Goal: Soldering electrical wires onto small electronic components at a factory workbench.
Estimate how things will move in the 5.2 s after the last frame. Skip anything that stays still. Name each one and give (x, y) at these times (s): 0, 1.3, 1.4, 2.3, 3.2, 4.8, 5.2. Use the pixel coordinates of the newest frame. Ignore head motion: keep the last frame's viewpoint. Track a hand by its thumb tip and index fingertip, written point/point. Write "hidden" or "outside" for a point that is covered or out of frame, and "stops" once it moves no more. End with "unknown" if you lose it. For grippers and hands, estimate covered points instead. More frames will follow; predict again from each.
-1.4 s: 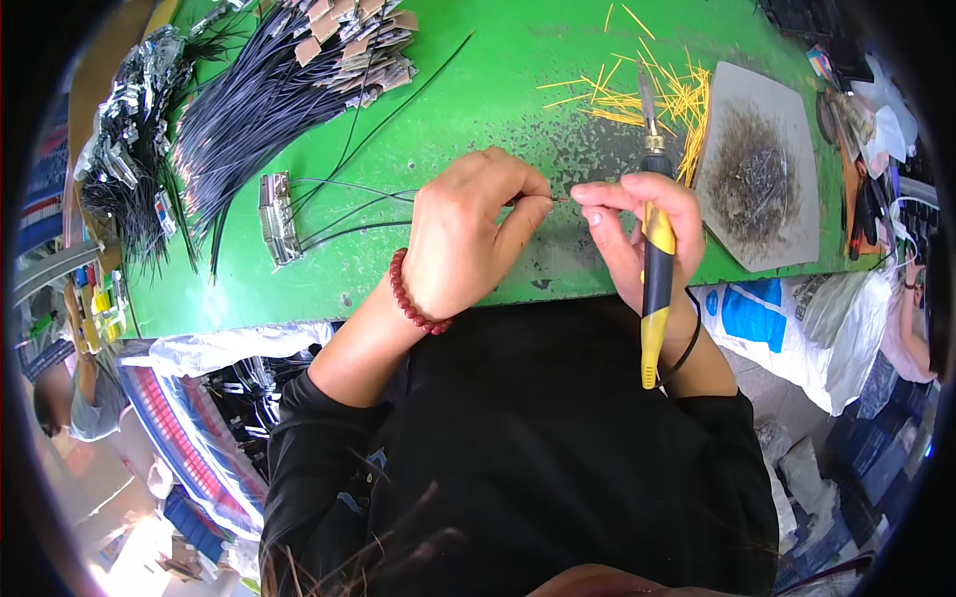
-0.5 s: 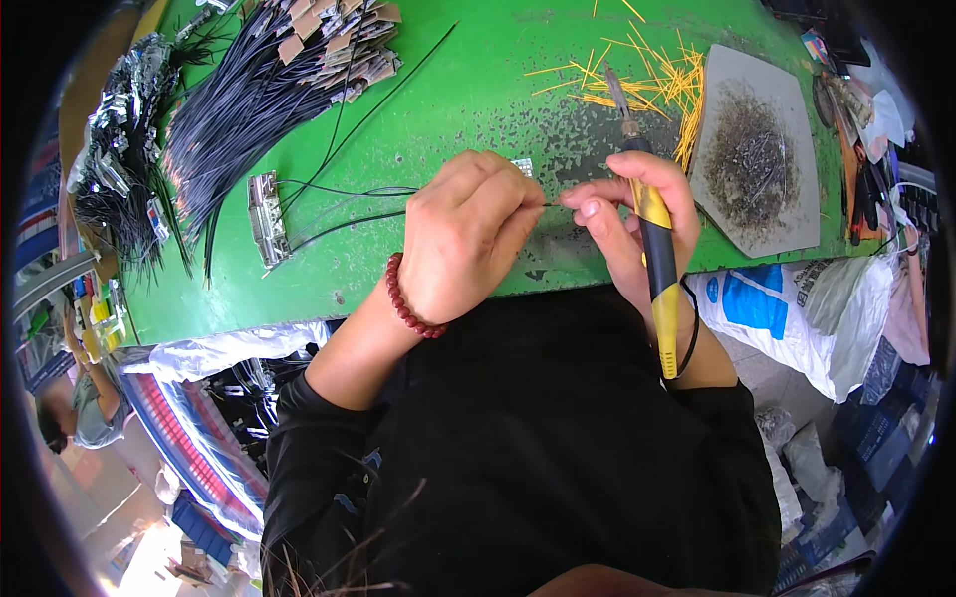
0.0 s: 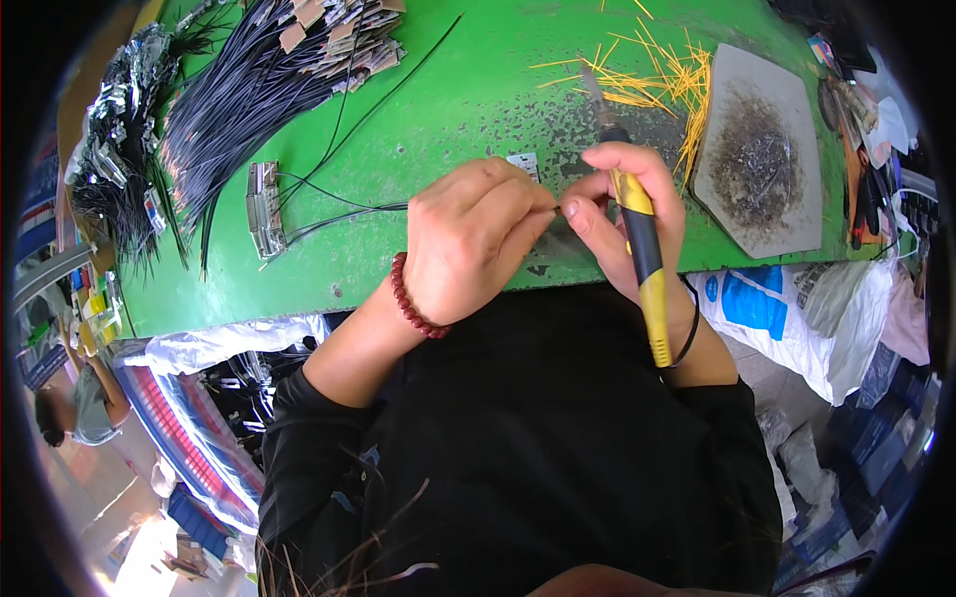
yellow and black soldering iron: (638, 227) (643, 229) (637, 227) (814, 296) (801, 290) (678, 233) (678, 228)
silver component with black wire leads: (266, 209) (262, 206) (265, 205) (288, 201) (279, 204) (272, 206) (270, 204)
left hand: (538, 209)/(538, 204) (532, 199)/(525, 196) (531, 200)/(523, 198) (511, 173)/(517, 172) (530, 173)/(520, 178) stops
right hand: (563, 207)/(583, 154) (581, 200)/(598, 163) (577, 200)/(590, 163) (810, 275)/(810, 262) (794, 268)/(793, 254) (646, 214)/(650, 199) (649, 215)/(653, 198)

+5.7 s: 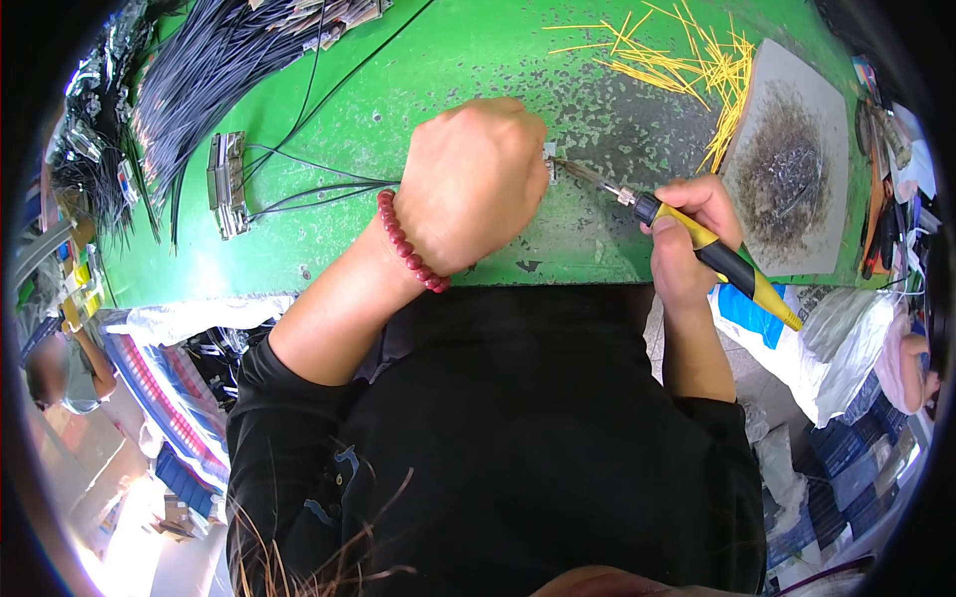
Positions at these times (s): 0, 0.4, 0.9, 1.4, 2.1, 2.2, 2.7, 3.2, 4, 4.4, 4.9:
yellow and black soldering iron: (692, 236) (699, 247) (695, 249) (697, 242) (699, 232) (702, 220) (628, 156) (674, 190) (646, 221) (642, 221) (634, 211)
silver component with black wire leads: (229, 185) (234, 180) (218, 191) (227, 182) (224, 184) (220, 190) (195, 206) (208, 194) stops
left hand: (526, 156)/(516, 158) (524, 155)/(517, 157) (353, 22)/(318, 38) (396, 39)/(379, 2) (482, 65)/(464, 62) (473, 75)/(456, 74) (482, 149)/(475, 138) (520, 165)/(513, 153) (513, 164)/(506, 160) (517, 173)/(511, 169) (515, 186)/(506, 179)
right hand: (653, 217)/(662, 199) (671, 224)/(679, 202) (673, 236)/(682, 206) (668, 219)/(680, 194) (674, 197)/(683, 172) (671, 188)/(680, 153) (549, 117)/(573, 78) (581, 136)/(616, 93) (567, 164)/(599, 126) (567, 168)/(582, 128) (562, 169)/(573, 129)

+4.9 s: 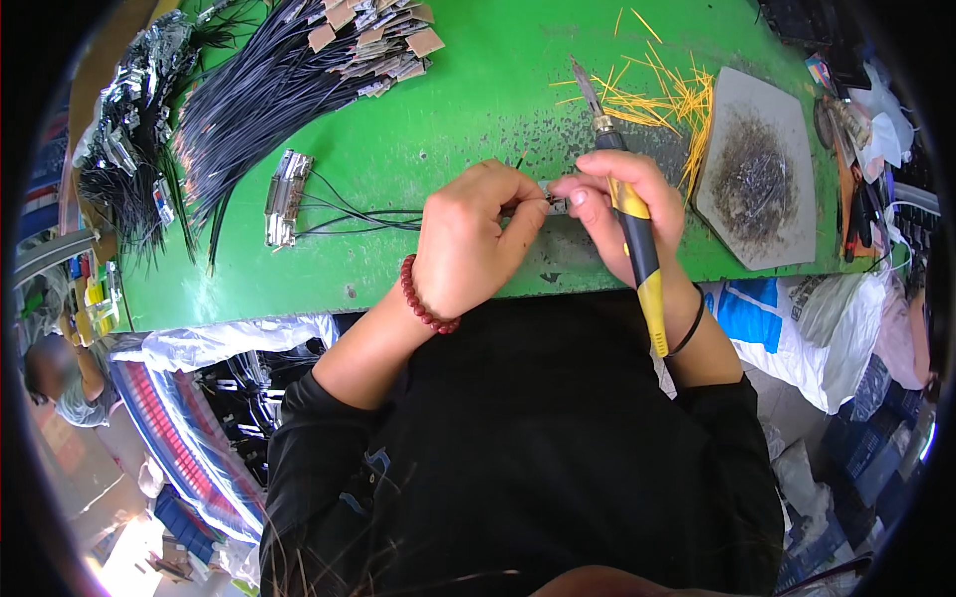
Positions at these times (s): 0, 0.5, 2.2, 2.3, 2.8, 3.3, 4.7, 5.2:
yellow and black soldering iron: (629, 216) (574, 203) (800, 319) (801, 322) (758, 302) (662, 263) (671, 266) (670, 264)
silver component with black wire leads: (287, 199) (288, 194) (316, 189) (315, 187) (305, 187) (293, 192) stops
left hand: (537, 208)/(530, 202) (533, 218)/(529, 213) (516, 209)/(514, 206) (516, 209)/(514, 206) (530, 208)/(526, 208) stops
right hand: (572, 191)/(579, 159) (556, 207)/(536, 182) (797, 291)/(798, 284) (797, 294)/(798, 287) (746, 283)/(746, 270) (633, 251)/(641, 234) (650, 252)/(656, 237) (651, 252)/(655, 235)

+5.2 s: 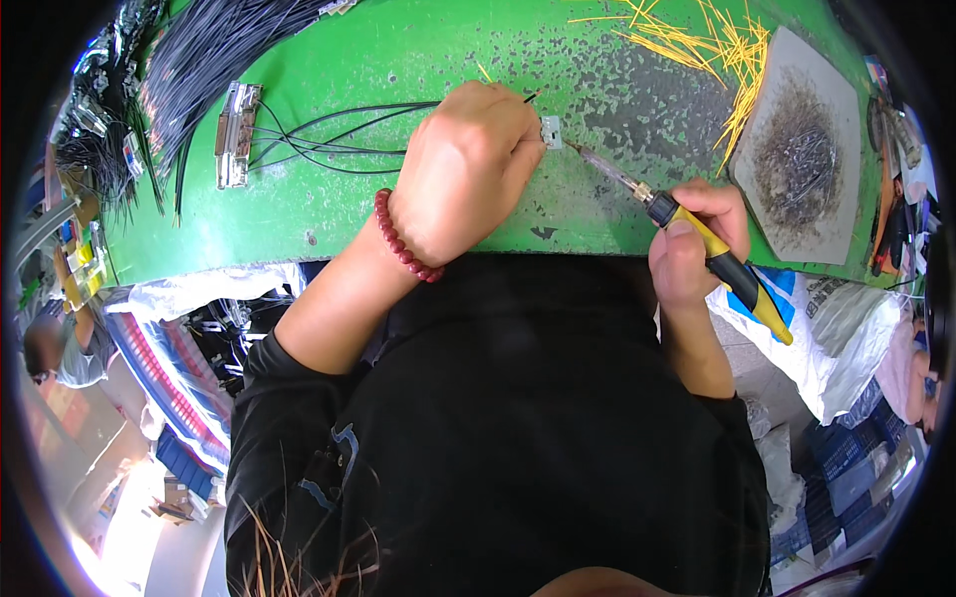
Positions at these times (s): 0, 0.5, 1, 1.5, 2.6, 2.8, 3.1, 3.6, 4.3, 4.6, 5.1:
yellow and black soldering iron: (695, 239) (691, 233) (693, 232) (692, 234) (699, 212) (684, 165) (633, 127) (652, 186) (633, 166) (631, 164) (707, 231)
left hand: (528, 142)/(523, 139) (532, 130)/(520, 131) (524, 139)/(522, 133) (527, 129)/(519, 128) (528, 131)/(517, 127) (528, 132)/(517, 128) (528, 132)/(516, 125) (541, 133)/(532, 120) (537, 135)/(531, 123) (537, 131)/(526, 123) (529, 130)/(514, 125)
right hand: (673, 221)/(682, 199) (664, 213)/(675, 192) (668, 216)/(677, 193) (666, 214)/(675, 192) (676, 186)/(687, 136) (610, 109)/(618, 71) (576, 87)/(575, 39) (592, 139)/(606, 105) (573, 127)/(582, 88) (579, 123)/(584, 85) (689, 210)/(674, 160)

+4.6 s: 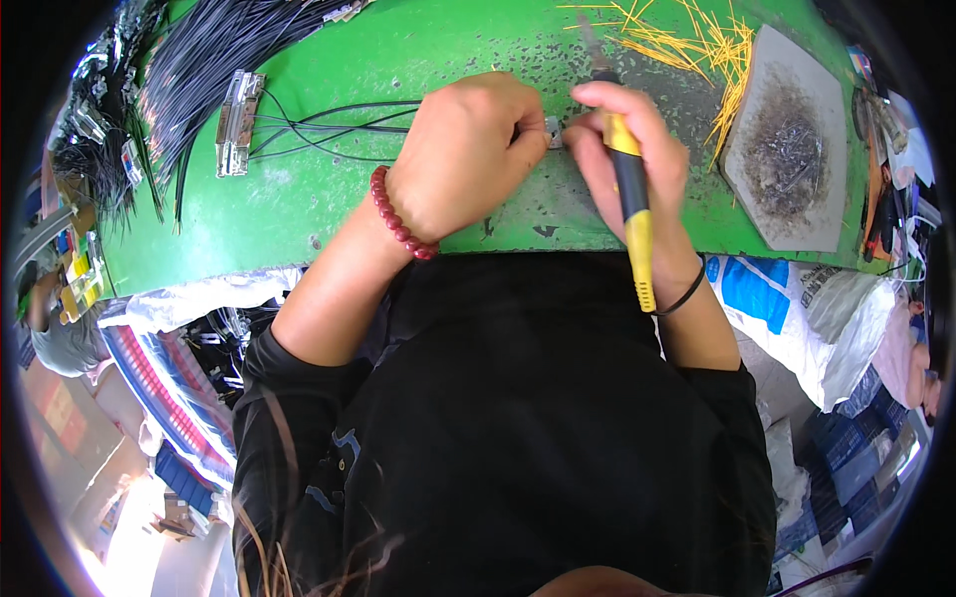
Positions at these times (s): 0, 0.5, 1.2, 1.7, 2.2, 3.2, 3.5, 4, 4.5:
yellow and black soldering iron: (626, 161) (700, 222) (682, 220) (696, 224) (695, 222) (697, 216) (680, 221) (573, 189) hidden
left hand: (535, 133)/(523, 126) (526, 133)/(513, 128) (526, 131)/(513, 130) (525, 132)/(514, 128) (523, 123)/(509, 122) (524, 128)/(507, 129) (521, 128)/(507, 127) (359, 152)/(333, 107) (414, 218)/(404, 164)
right hand: (574, 124)/(579, 88) (683, 202)/(665, 156) (646, 197)/(656, 176) (669, 201)/(673, 180) (665, 198)/(670, 177) (676, 192)/(677, 164) (635, 167)/(644, 120) (549, 168)/(532, 138) unknown

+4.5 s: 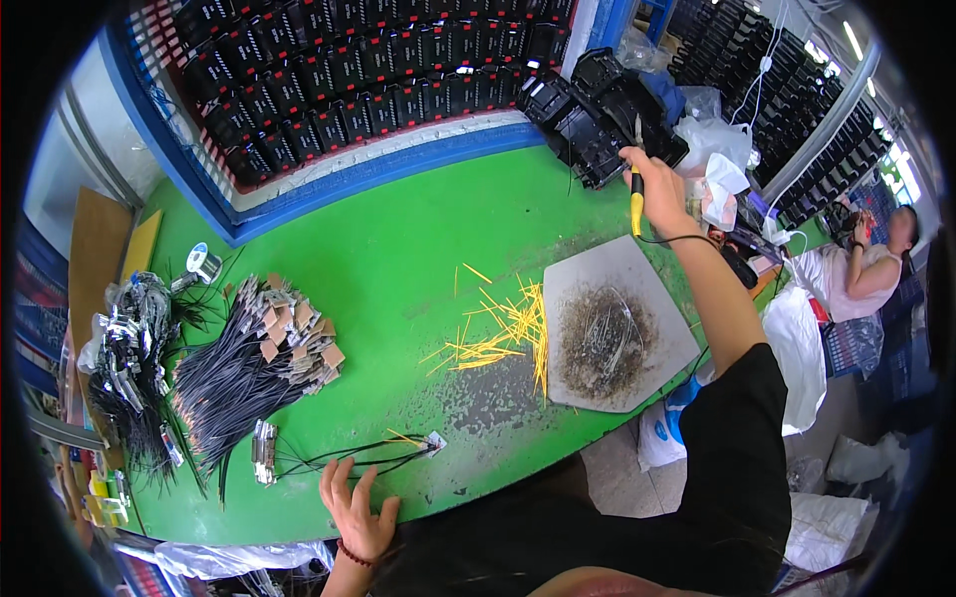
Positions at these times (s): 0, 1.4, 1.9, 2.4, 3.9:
yellow and black soldering iron: (636, 184) (678, 108) (467, 390) (513, 417) (447, 426)
black plastic toy vehicle shell: (627, 107) (616, 87) (349, 422) (335, 377) (345, 353)
left hand: (389, 503)/(372, 473) (401, 484)/(380, 456) (418, 523)/(315, 442) (301, 441)/(305, 398) (325, 438)/(289, 385)
right hand: (634, 174)/(625, 154) (654, 69)/(648, 41) (392, 398)/(391, 339) (469, 408)/(461, 390) (421, 418)/(412, 401)

